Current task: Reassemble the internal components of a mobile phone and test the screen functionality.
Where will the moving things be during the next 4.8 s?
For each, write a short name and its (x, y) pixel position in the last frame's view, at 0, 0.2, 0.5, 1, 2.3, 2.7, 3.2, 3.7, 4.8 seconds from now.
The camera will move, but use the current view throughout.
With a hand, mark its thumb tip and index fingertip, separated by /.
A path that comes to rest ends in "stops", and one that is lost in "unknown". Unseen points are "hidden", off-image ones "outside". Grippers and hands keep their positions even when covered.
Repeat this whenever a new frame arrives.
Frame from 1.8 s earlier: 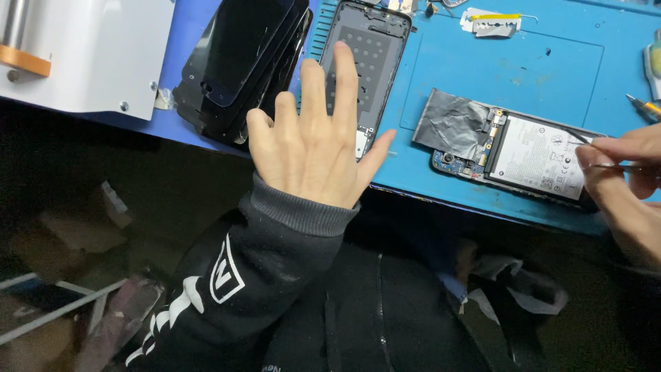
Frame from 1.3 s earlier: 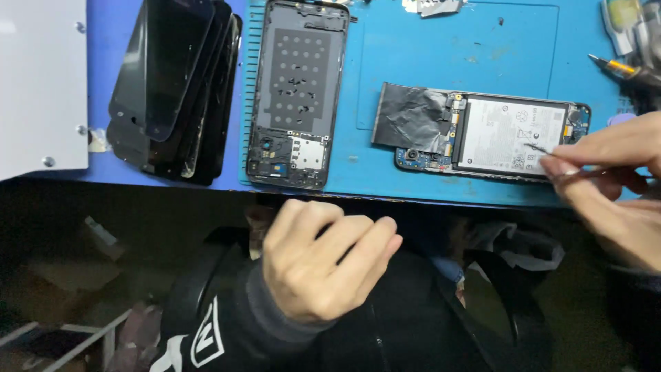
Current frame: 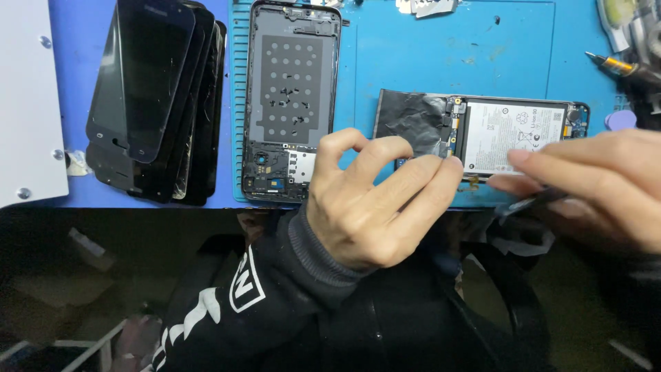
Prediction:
opened Motorola smartphone: (492, 137) (492, 141) (496, 142) (489, 129) (485, 139) (478, 144) stops
black tweezers: (537, 200) (637, 33) (612, 29) stops
small orange flex cable: (473, 182) (473, 182) (473, 182) (468, 166) (484, 191) (468, 211) (449, 207) (464, 175) (455, 178)
left hand: (431, 182)/(453, 158) (424, 167)/(443, 148) (422, 170)/(442, 144) (426, 172)/(445, 144) (413, 189)/(443, 170) (410, 202)/(436, 189) (406, 216)/(425, 202) (418, 208)/(419, 161) (415, 211)/(419, 162)
right hand: (537, 201)/(519, 151) (577, 87)/(577, 72) (605, 74)/(593, 75) (486, 173)/(495, 139) (542, 151)/(531, 141) (531, 210)/(513, 186) (499, 225)/(462, 206) (510, 195)/(473, 176) (513, 206)/(470, 176)

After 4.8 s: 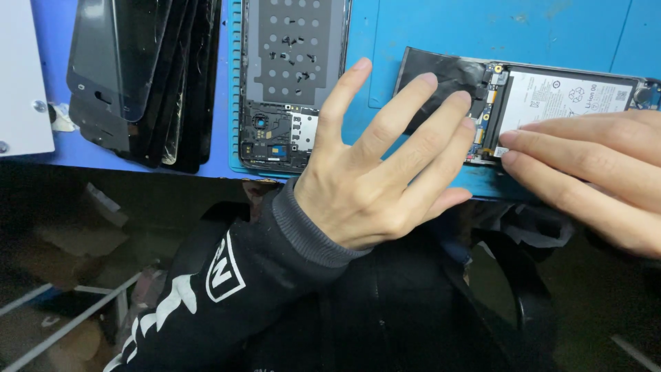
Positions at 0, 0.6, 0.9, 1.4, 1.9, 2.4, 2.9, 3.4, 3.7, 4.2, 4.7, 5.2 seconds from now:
opened Motorola smartphone: (537, 109) (540, 111) (541, 112) (542, 115) (540, 116) (555, 117) (558, 116) (559, 120) (597, 133) (574, 132) (562, 126) (544, 130)
small orange flex cable: (491, 153) (491, 152) (490, 153) (496, 154) (522, 152) stops
left hand: (439, 190)/(449, 132) (446, 188)/(449, 138) (441, 203)/(458, 161) (442, 198)/(463, 160) (437, 191)/(466, 151) (469, 217)/(490, 164) (446, 144)/(456, 19) (514, 252)/(543, 101) (490, 199)/(561, 95) (466, 169)/(571, 37) (506, 135)/(593, 81) (519, 137)/(620, 91)
right hand: (560, 189)/(510, 151) (556, 185)/(503, 152) (561, 182)/(508, 149) (560, 182)/(507, 152) (590, 164)/(550, 135) (607, 140)/(622, 93) (634, 140)/outside (637, 140)/outside (543, 176)/(563, 92) (547, 175)/(538, 107) (549, 169)/(544, 114) (550, 175)/(535, 106)

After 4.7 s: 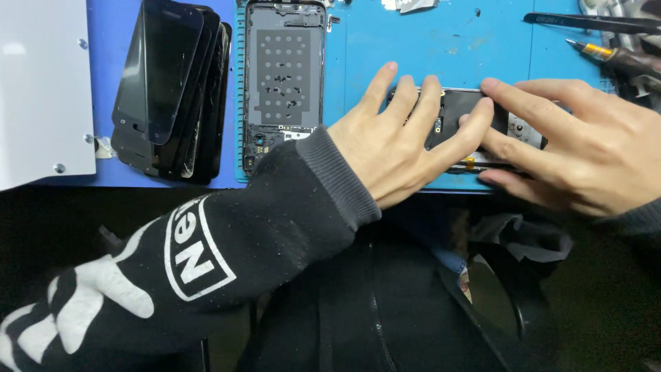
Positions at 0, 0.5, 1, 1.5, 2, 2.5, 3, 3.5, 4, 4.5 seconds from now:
opened Motorola smartphone: (475, 126) (468, 131) (472, 125) (481, 120) (441, 119) (437, 120) (433, 125) (439, 128) (431, 131) (432, 138)
small orange flex cable: (470, 162) (470, 162) (470, 162) (507, 129) hidden hidden hidden hidden hidden hidden
left hand: (448, 142)/(492, 96) (463, 146)/(516, 103) (443, 145)/(522, 79) (397, 184)/(392, 112) (486, 153)/(427, 26) (476, 145)/(433, 74) (473, 152)/(447, 92) (473, 156)/(446, 105) (470, 158)/(441, 106) (473, 162)/(439, 113)
right hand: (491, 169)/(474, 126) (493, 174)/(466, 120) (494, 157)/(490, 121) (515, 150)/(507, 101) (501, 150)/(500, 114) (487, 152)/(483, 123) (479, 161)/(513, 114) (487, 157)/(541, 134) (501, 175)/(516, 150) (491, 160)/(517, 145)

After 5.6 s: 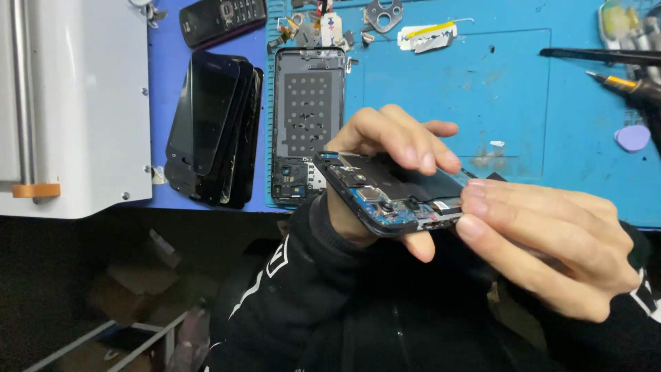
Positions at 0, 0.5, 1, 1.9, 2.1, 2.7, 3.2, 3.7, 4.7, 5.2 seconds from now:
opened Motorola smartphone: (413, 193) (410, 192) (411, 191) (427, 122) (429, 112) (418, 119) (419, 134) (420, 127) (414, 112) (414, 109)
left hand: (433, 251)/(410, 159) (437, 253)/(407, 172) (452, 249)/(415, 162) (472, 133)/(426, 83) (478, 117)/(449, 94) (471, 121)/(442, 99) (461, 140)/(419, 95) (471, 127)/(427, 90) (454, 101)/(444, 101) (447, 98)/(443, 93)
right hand: (472, 224)/(471, 208) (474, 220)/(470, 213) (474, 235)/(472, 214) (491, 145)/(510, 133) (492, 135)/(509, 123) (487, 142)/(505, 122) (466, 151)/(499, 136) (476, 145)/(499, 130) (479, 115)/(494, 114) (479, 111)/(494, 111)

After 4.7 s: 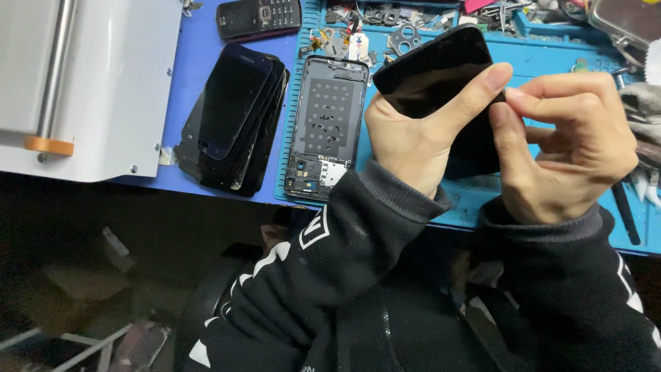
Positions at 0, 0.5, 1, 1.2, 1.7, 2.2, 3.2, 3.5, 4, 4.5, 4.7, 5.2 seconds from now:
opened Motorola smartphone: (454, 101) (453, 100) (455, 98) (455, 97) (456, 100) (457, 99) (459, 100) (459, 101) (467, 98) (495, 92) (494, 94) (481, 94)
left hand: (497, 87)/(487, 88) (490, 85)/(486, 83) (496, 84)/(491, 82) (498, 82)/(492, 82) (498, 84)/(494, 80) (500, 84)/(496, 79) (503, 77)/(497, 82) (502, 80)/(489, 87) (511, 85)/(497, 83) (399, 63)/(476, 50) (412, 70)/(484, 69) (425, 72)/(486, 74)
right hand: (503, 112)/(517, 110) (503, 110)/(516, 108) (503, 107)/(519, 106) (506, 108)/(519, 108) (503, 108)/(520, 107) (505, 108)/(522, 108) (508, 108)/(523, 109) (507, 108)/(524, 108) (510, 96)/(531, 94) (549, 84)/(556, 80) (549, 84)/(551, 77) (538, 85)/(535, 82)

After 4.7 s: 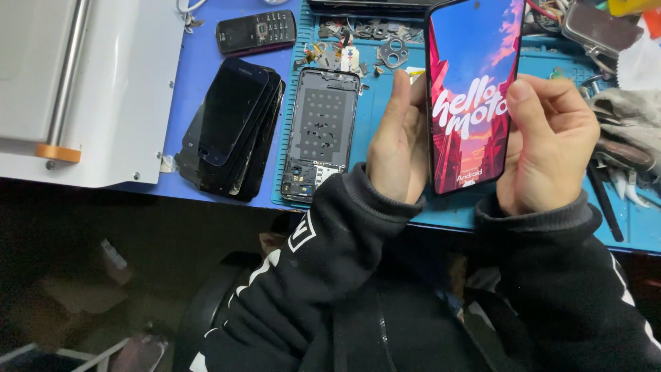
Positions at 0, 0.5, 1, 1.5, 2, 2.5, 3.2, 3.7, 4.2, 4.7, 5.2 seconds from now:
opened Motorola smartphone: (471, 98) (460, 98) (446, 97) (446, 102) (452, 103) (460, 105) (463, 106) (463, 103) (466, 97) stops
left hand: (395, 77)/(462, 76) (407, 79)/(464, 81) (391, 79)/(452, 70) (388, 78)/(456, 68) (398, 78)/(469, 63) (405, 75)/(483, 64) (409, 77)/(486, 68) (409, 71)/(489, 61) (411, 63)/(490, 58) stops
right hand: (520, 88)/(522, 82) (510, 89)/(508, 87) (516, 92)/(497, 86) (583, 103)/(535, 113) (599, 119)/(597, 172) (555, 124)/(592, 166) (555, 122)/(589, 159) (560, 116)/(589, 157) (552, 116)/(581, 153) (542, 118)/(578, 153) (542, 119)/(576, 153)

